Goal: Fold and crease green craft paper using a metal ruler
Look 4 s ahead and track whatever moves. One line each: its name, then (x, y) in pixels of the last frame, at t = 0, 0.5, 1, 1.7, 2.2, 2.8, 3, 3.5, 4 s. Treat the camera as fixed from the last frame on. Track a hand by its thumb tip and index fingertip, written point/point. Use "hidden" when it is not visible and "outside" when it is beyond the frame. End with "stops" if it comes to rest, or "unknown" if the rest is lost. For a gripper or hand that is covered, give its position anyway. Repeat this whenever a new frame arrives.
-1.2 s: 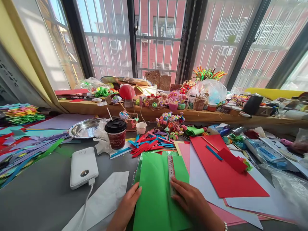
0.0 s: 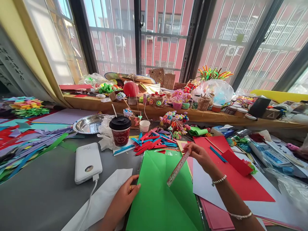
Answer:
green craft paper sheet: (153, 191) (151, 187) (149, 189) (147, 192) (148, 192) (151, 192) (151, 194) stops
metal ruler: (179, 167) (171, 175) (168, 178) stops
left hand: (144, 182)/(144, 176) (142, 181)/(143, 175) (142, 182)/(142, 175) (151, 159)/(147, 157) (152, 157)/(151, 157) (157, 157)/(160, 160) (160, 158)/(161, 163) (162, 159)/(162, 164) (162, 157)/(162, 158)
right hand: (188, 149)/(189, 154) (170, 180)/(169, 163) (167, 186)/(165, 165) (166, 184)/(164, 167) (164, 184)/(164, 164) (165, 184)/(163, 165) (164, 183)/(164, 167) (165, 183)/(163, 168) (164, 184)/(162, 165)

